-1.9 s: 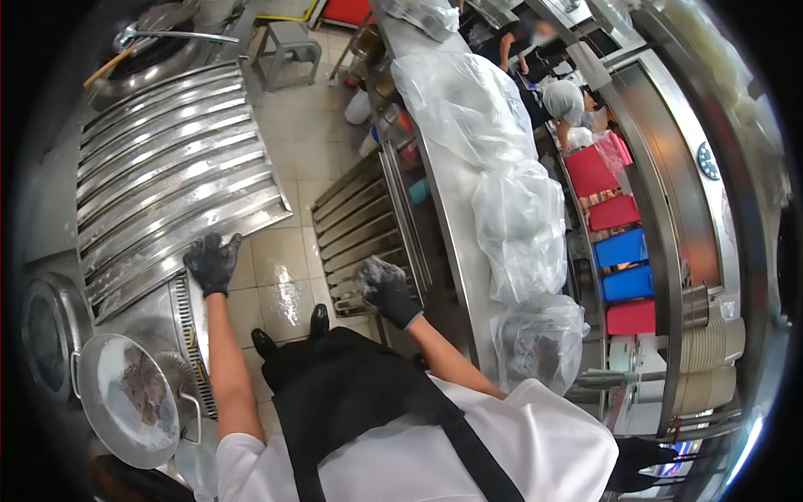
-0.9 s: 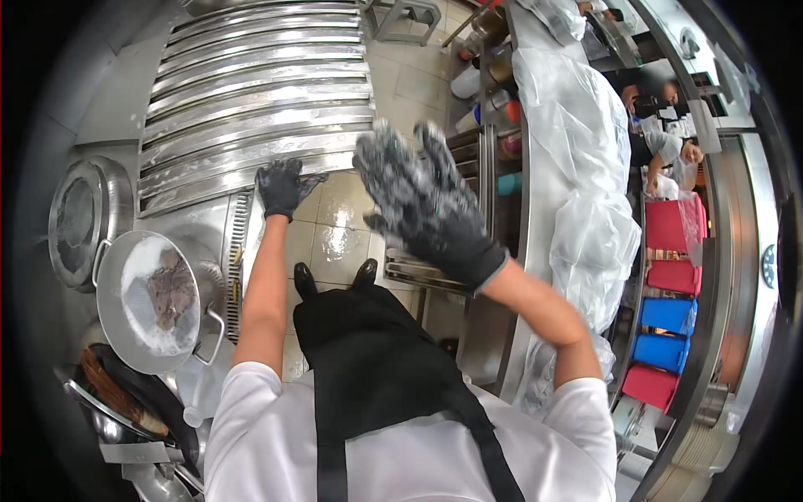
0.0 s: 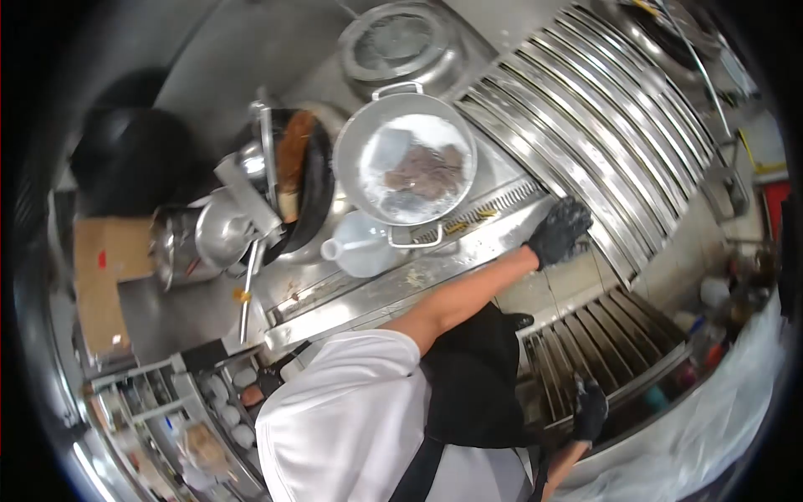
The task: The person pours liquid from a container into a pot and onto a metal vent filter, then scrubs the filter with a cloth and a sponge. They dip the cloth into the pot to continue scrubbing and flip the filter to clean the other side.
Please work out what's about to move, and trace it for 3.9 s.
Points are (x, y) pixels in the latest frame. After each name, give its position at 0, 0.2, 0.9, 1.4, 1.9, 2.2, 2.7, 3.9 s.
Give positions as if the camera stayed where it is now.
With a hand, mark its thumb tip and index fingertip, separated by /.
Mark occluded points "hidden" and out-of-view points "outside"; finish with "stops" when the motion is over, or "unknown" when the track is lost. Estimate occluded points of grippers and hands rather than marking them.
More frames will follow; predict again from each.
steel slatted vent filter: (595, 136) (595, 136) (595, 136) (595, 136) (595, 136) (595, 136) (595, 136) (592, 155)
brownish-gray cloth: (424, 171) (424, 171) (413, 154) (401, 136) (512, 67) (538, 129) (570, 115) (581, 188)
green scouring sponge: (393, 147) (393, 147) (393, 147) (393, 147) (393, 147) (405, 136) (436, 108) (592, 213)
left hand: (582, 246)/(589, 223) (543, 272)/(548, 254) (462, 266)/(466, 256) (396, 203)/(405, 190) (401, 79)/(408, 70) (418, 110)/(405, 94) (446, 90)/(444, 84) (503, 85)/(496, 68)
right hand: (582, 385)/(585, 379) (554, 320)/(556, 294) (397, 155)/(398, 145) (417, 87)/(401, 90) (553, 37)/(535, 29) (550, 117)/(558, 109) (543, 137)/(561, 118) (583, 212)/(606, 202)

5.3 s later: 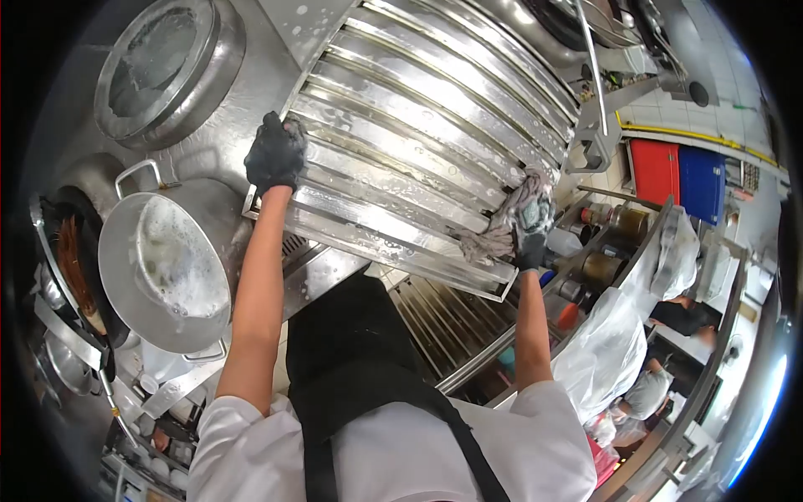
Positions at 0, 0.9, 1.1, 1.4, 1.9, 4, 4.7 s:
steel slatted vent filter: (427, 132) (427, 151) (434, 153) (437, 163) (415, 162) (456, 158) (442, 145)
brownish-gray cloth: (504, 220) (487, 212) (511, 239) (555, 232) (437, 159) (533, 264) (538, 172)
green scouring sponge: (532, 213) (524, 208) (559, 242) (607, 260) (454, 183) (589, 276) (559, 201)
left hand: (290, 124)/(277, 121) (291, 128)/(275, 124) (293, 130)/(277, 128) (297, 132)/(283, 129) (295, 131)/(283, 122) (308, 110)/(292, 132) (325, 97)/(301, 114)
right hand: (517, 215)/(543, 198) (503, 217)/(533, 198) (545, 237)/(559, 223) (581, 259)/(603, 236) (444, 195)/(454, 165) (579, 258)/(574, 248) (547, 200)/(557, 173)

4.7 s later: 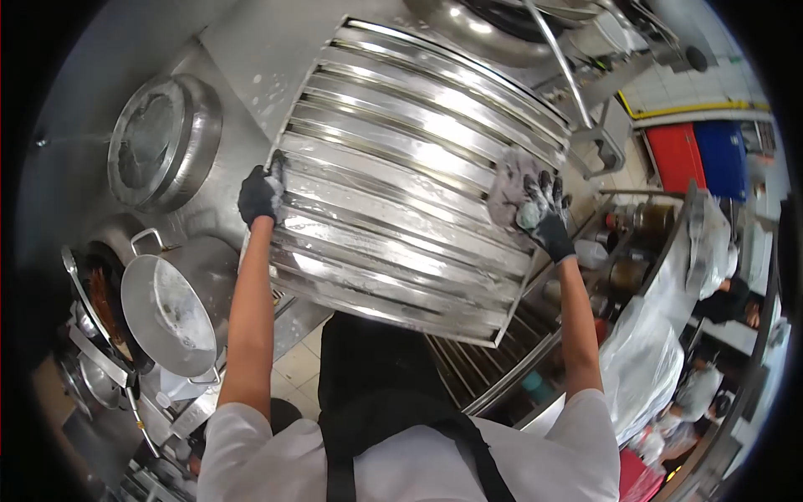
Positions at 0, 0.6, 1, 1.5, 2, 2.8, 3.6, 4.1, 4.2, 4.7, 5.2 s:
steel slatted vent filter: (408, 178) (400, 165) (382, 178) (398, 171) (397, 174) (417, 184) (433, 175) (425, 177) (425, 179) (397, 174) (378, 170)
brownish-gray cloth: (511, 186) (308, 115) (481, 191) (361, 132) (515, 207) (518, 208) (340, 133) (540, 209) (550, 211) (497, 203) (341, 135)
green scouring sponge: (529, 215) (285, 151) (505, 205) (285, 139) (523, 209) (531, 214) (330, 158) (590, 222) (603, 228) (502, 220) (302, 153)
right hand: (525, 215)/(533, 182) (300, 149)/(295, 124) (503, 217)/(510, 182) (299, 152)/(296, 131) (504, 221)/(523, 209) (517, 218)/(529, 189) (333, 165)/(337, 141) (565, 211)/(574, 195) (580, 216)/(585, 197) (501, 230)/(505, 200) (321, 157)/(324, 150)

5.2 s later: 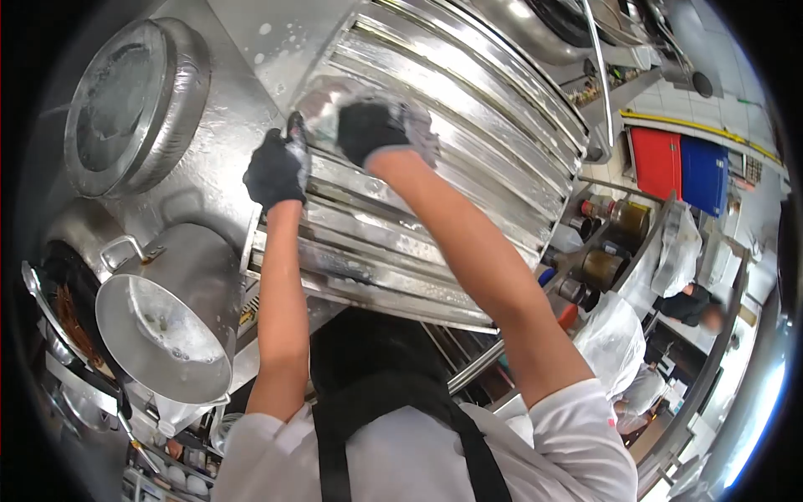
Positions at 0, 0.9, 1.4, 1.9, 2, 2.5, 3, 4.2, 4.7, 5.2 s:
steel slatted vent filter: (420, 163) (453, 172) (435, 154) (450, 158) (451, 154) (448, 157) (454, 167) (444, 160) (440, 163) (447, 155)
brownish-gray cloth: (376, 113) (613, 241) (519, 162) (377, 68) (432, 95) (504, 138) (409, 78) (439, 80) (541, 137) (523, 105)
green scouring sponge: (324, 128) (650, 248) (538, 148) (401, 67) (471, 126) (484, 147) (440, 119) (341, 18) (564, 102) (529, 127)
left hand: (299, 120)/(282, 141) (313, 114)/(287, 140) (301, 111)/(285, 133) (294, 108)/(284, 132) (295, 105)/(285, 130) (303, 115)/(291, 133) (306, 110)/(292, 131) (295, 117)/(285, 133) (285, 134)/(273, 124) (286, 129)/(278, 125)
right hand: (350, 136)/(351, 126) (631, 247)/(636, 225) (524, 161)/(537, 142) (405, 93)/(421, 48) (469, 150)/(484, 111) (487, 164)/(489, 133) (453, 125)/(453, 104) (352, 30)/(343, 6) (563, 112)/(570, 98) (535, 137)/(540, 120)

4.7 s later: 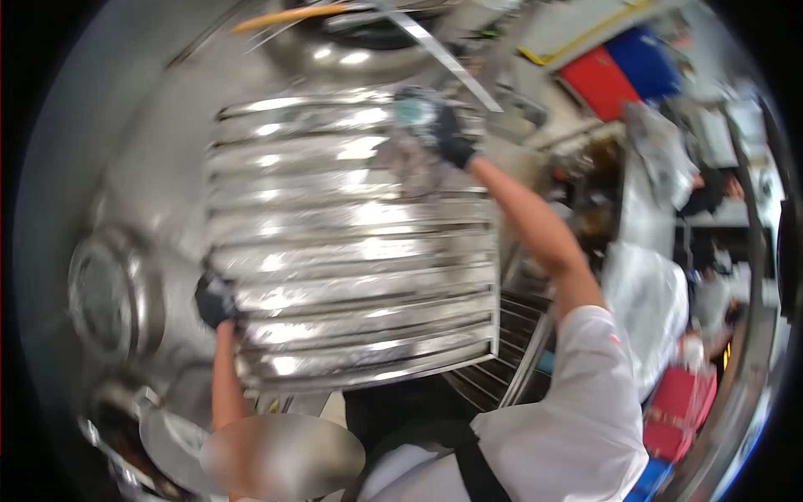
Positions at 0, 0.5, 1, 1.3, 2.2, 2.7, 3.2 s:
steel slatted vent filter: (354, 236) (363, 222) (320, 245) (308, 233) (332, 227) (310, 223) (318, 229)
brownish-gray cloth: (412, 161) (380, 143) (417, 139) (404, 130) (383, 145) (379, 149) (227, 135)
green scouring sponge: (412, 113) (400, 158) (449, 73) (433, 89) (397, 103) (387, 141) (228, 117)
right hand: (414, 124)/(416, 104) (412, 163)/(408, 144) (433, 99)/(428, 69) (422, 105)/(416, 84) (397, 110)/(397, 87) (386, 145)/(379, 118) (232, 120)/(230, 108)

